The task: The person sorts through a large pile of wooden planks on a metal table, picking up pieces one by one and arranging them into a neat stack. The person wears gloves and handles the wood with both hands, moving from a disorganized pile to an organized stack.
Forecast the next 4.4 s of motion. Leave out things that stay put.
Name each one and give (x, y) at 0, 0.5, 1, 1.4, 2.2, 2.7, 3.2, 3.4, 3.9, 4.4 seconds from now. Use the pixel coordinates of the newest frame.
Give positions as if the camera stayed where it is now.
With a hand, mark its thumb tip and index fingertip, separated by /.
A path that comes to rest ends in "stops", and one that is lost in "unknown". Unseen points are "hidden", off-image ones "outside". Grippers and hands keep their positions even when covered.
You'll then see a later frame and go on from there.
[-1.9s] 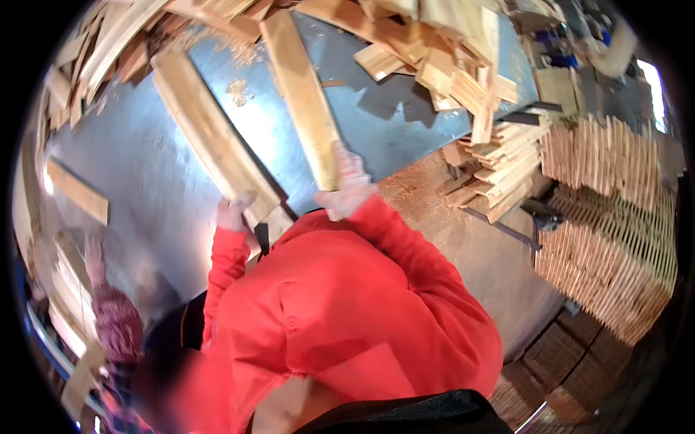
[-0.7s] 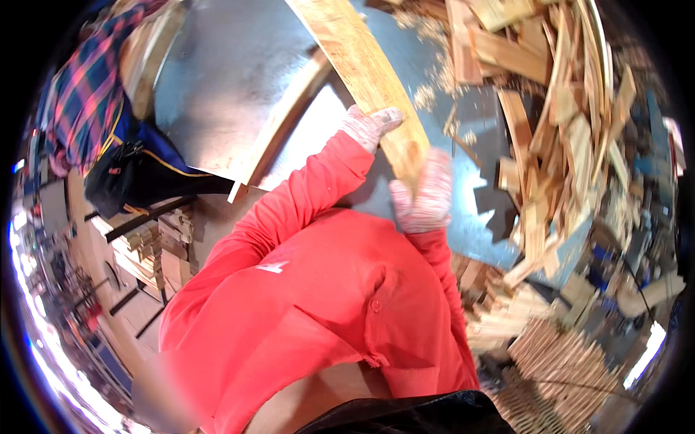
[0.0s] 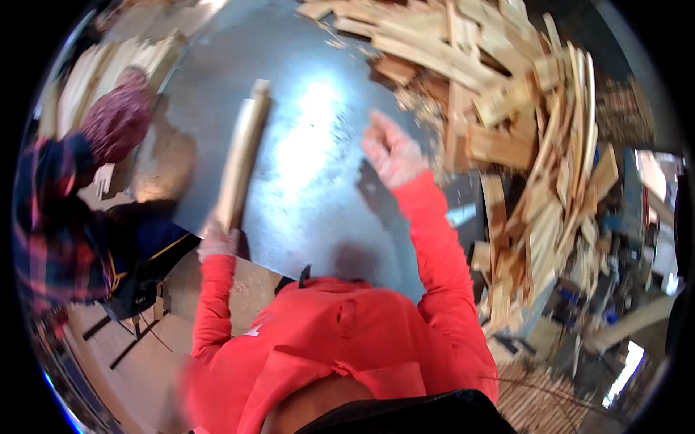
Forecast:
bundle of pale wooden planks: (242, 157) (285, 214) (213, 150) (291, 198) (291, 198) (291, 198) (291, 198) hidden hidden hidden
wide honey-brown plank: hidden hidden hidden hidden (421, 242) (380, 228) (374, 218) (381, 208) (400, 211) (385, 205)
knotty tan plank: hidden hidden hidden (530, 276) (533, 318) (388, 223) (378, 210) (386, 185) (400, 199) (380, 198)
peach-toned wooden plank: hidden hidden hidden hidden hidden (533, 199) (531, 198) (444, 182) (383, 192) (363, 189)
left hand: (234, 230)/(217, 218) (274, 182)/(277, 177) (198, 188)/(182, 178) (395, 238)/(394, 213) (420, 261)/(418, 249) (378, 234)/(378, 215) (366, 220)/(368, 206) (366, 191)/(380, 191) (382, 202)/(385, 203) (365, 203)/(370, 197)
right hand: (366, 143)/(373, 117) (407, 252)/(414, 235) (472, 304)/(485, 297) (478, 306)/(492, 295) (476, 333)/(499, 341) (499, 231)/(531, 191) (471, 185)/(474, 187) (348, 252)/(360, 246) (529, 173)/(562, 149) (534, 164)/(549, 143)

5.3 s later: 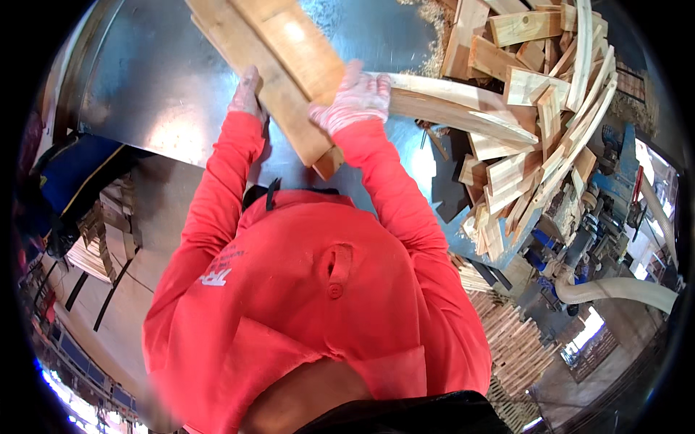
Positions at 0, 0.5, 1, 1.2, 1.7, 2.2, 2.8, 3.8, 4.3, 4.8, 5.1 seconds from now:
yellowish wooden plank: (293, 33) (220, 95) outside outside outside outside outside hidden hidden hidden hidden
reddish-brown plank: (456, 114) (426, 102) (330, 78) (309, 45) (264, 66) (300, 76) (364, 49) (192, 56) (216, 97) stops
cream wooden plank: (451, 92) (451, 92) (451, 92) (431, 97) (322, 93) (322, 93) (351, 91) (210, 43) (251, 102) stops
pale knotty plank: hidden hidden hidden hidden (522, 104) (522, 95) (417, 22) (417, 22) (324, 103) (328, 103) (278, 78)
light streaked plank: hidden hidden hidden hidden hidden hidden hidden (413, 53) (400, 90) (348, 130) hidden
broad pale plank: hidden hidden hidden hidden hidden hidden (476, 73) (458, 125) (455, 128) (448, 116) (537, 52)
left hand: (254, 71)/(257, 71) (215, 53)/(216, 53) (232, 69)/(196, 37) (286, 98)/(279, 63) (235, 105)/(230, 79) (266, 113)/(264, 87) (334, 111)/(324, 83) (193, 94)/(173, 70) (300, 118)/(308, 95) (326, 113)/(317, 108) (262, 113)/(245, 103)
right hand: (317, 106)/(356, 63) (414, 96)/(425, 84) (372, 11)/(382, 15) (344, 87)/(349, 47) (289, 159)/(275, 146) (481, 86)/(531, 111) (288, 181)/(324, 132) (369, 139)/(421, 110) (351, 142)/(407, 122) (462, 137)/(465, 94) (508, 33)/(534, 3)

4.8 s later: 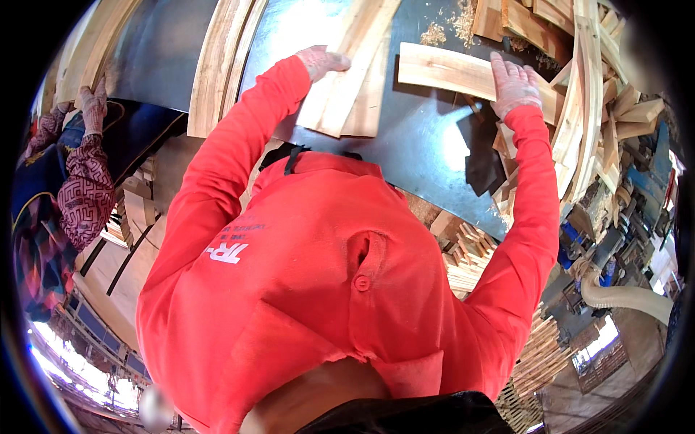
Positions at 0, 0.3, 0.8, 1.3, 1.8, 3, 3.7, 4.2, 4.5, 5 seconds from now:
reddish-brown plank: (215, 54) (215, 54) (215, 54) (215, 54) (215, 54) (208, 35) (184, 26) stops
pale knotty plank: (347, 60) (290, 32) (307, 26) (300, 21) (294, 46) (302, 23) (302, 23) (297, 13) (301, 14) (304, 17)
broad pale plank: (478, 78) outside (478, 40) (481, 41) (384, 45) hidden hidden hidden hidden hidden
long cream plank: hidden hidden (458, 62) (458, 62) (458, 62) (458, 62) (451, 62) (396, 49) hidden hidden
long pale plank: hidden hidden (572, 95) (572, 95) (572, 95) (572, 95) (572, 95) (572, 95) (572, 95) (540, 39)
left hand: (345, 69)/(337, 66) (275, 67)/(259, 60) (304, 89)/(268, 49) (291, 78)/(262, 44) (292, 78)/(262, 47) (192, 79)/(191, 65) (215, 75)/(178, 50) (279, 92)/(248, 56) (288, 94)/(251, 55) (378, 105)/(358, 37)

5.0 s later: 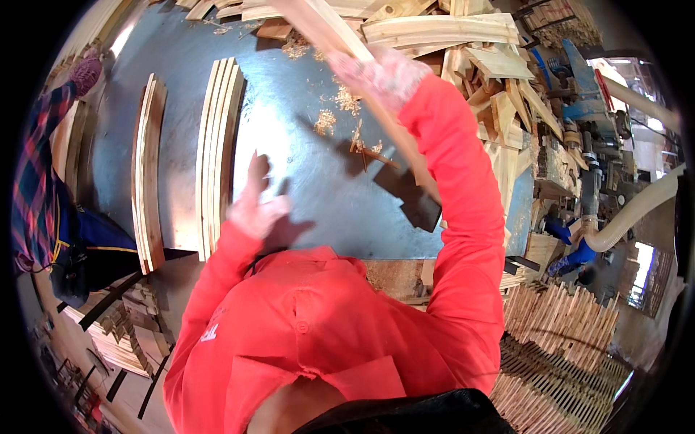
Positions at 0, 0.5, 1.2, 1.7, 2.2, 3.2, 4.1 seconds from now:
pale knotty plank: (217, 157) (216, 142) (205, 170) (205, 170) hidden hidden hidden
long pale plank: (364, 81) (259, 122) hidden hidden hidden hidden hidden
wide pinkish plank: (445, 29) (438, 29) (333, 139) (299, 182) (312, 177) (482, 294) hidden
light wooden plank: hidden hidden (336, 168) (262, 170) (184, 180) hidden hidden
left hand: (288, 202)/(260, 155) (239, 200)/(225, 190) (281, 184)/(268, 162) (258, 186)/(244, 186) (197, 211)/(174, 194) (492, 178)/(512, 144) (421, 170)/(419, 125)
right hand: (334, 80)/(334, 45) (381, 10)/(438, 34) (347, 191)/(313, 158) (324, 210)/(298, 204) (320, 185)/(317, 174) (437, 310)/(451, 312) (495, 275)/(506, 278)

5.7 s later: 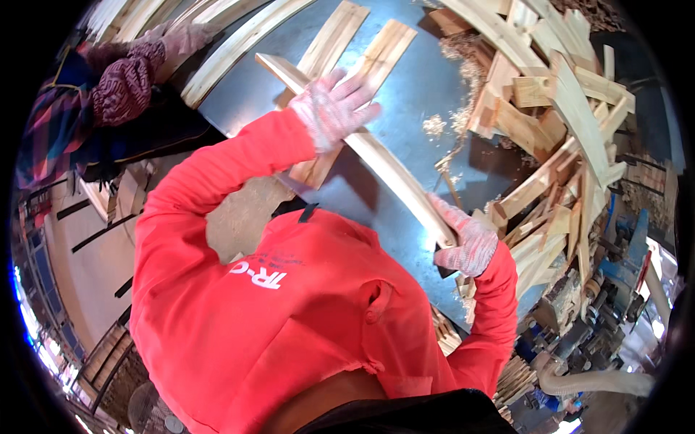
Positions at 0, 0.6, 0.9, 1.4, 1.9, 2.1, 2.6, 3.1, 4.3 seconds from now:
pink-streaked knotty plank: (326, 49) (326, 49) (326, 49) (326, 49) (326, 49) (326, 49) (326, 49) (326, 49) (338, 96)
whitish wooden plank: (364, 146) (245, 70) (335, 78) (288, 40) (389, 56) (377, 81) (226, 24) (245, 59) (237, 64)
broad cream plank: (581, 114) (487, 98) (399, 110) (311, 60) hidden hidden hidden hidden hidden
pale pinkish plank: (494, 92) (494, 92) (504, 68) (513, 45) (424, 72) (402, 105) hidden hidden hidden
long orange-tan plank: hidden (545, 149) (545, 149) (545, 149) (545, 149) (545, 149) (478, 211) (412, 88) (431, 133)
left hand: (335, 130)/(364, 97) (229, 105)/(220, 94) (315, 68)/(320, 75) (291, 95)/(300, 78) (403, 114)/(397, 104) (405, 130)/(398, 126) (235, 55)/(220, 44) (226, 95)/(210, 76) (310, 149)/(298, 121)
right hand: (439, 242)/(439, 189) (498, 106)/(492, 90) (428, 93)/(411, 74) (481, 84)/(519, 91) (402, 126)/(445, 117) (386, 159)/(416, 138) (439, 216)/(434, 190) (451, 140)/(464, 80) (399, 198)/(403, 180)

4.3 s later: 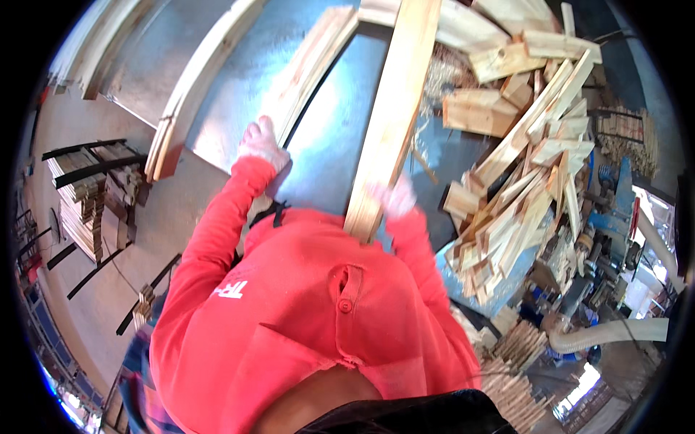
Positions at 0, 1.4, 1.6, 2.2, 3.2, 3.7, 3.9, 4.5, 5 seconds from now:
pink-streaked knotty plank: (299, 92) (317, 69) (348, 96) (321, 111) (353, 154) hidden hidden hidden hidden
wide yellow-grained plank: hidden (449, 113) (433, 128) (423, 126) (446, 252) (474, 333) (443, 352) (440, 335) hidden
left hand: (280, 149)/(265, 123) (291, 155)/(279, 135) (319, 150)/(306, 127) (293, 156)/(281, 134) (376, 162)/(395, 158) (508, 137)/(513, 109) (505, 136)/(505, 103) (511, 121)/(497, 104) (516, 185)/(537, 160)
right hand: (373, 183)/(375, 166) (375, 153)/(379, 154) (402, 156)/(390, 155) (421, 146)/(415, 141) (463, 274)/(490, 262) (462, 333)/(455, 333) (442, 350)/(432, 349) (438, 334)/(432, 332) (464, 340)/(465, 342)

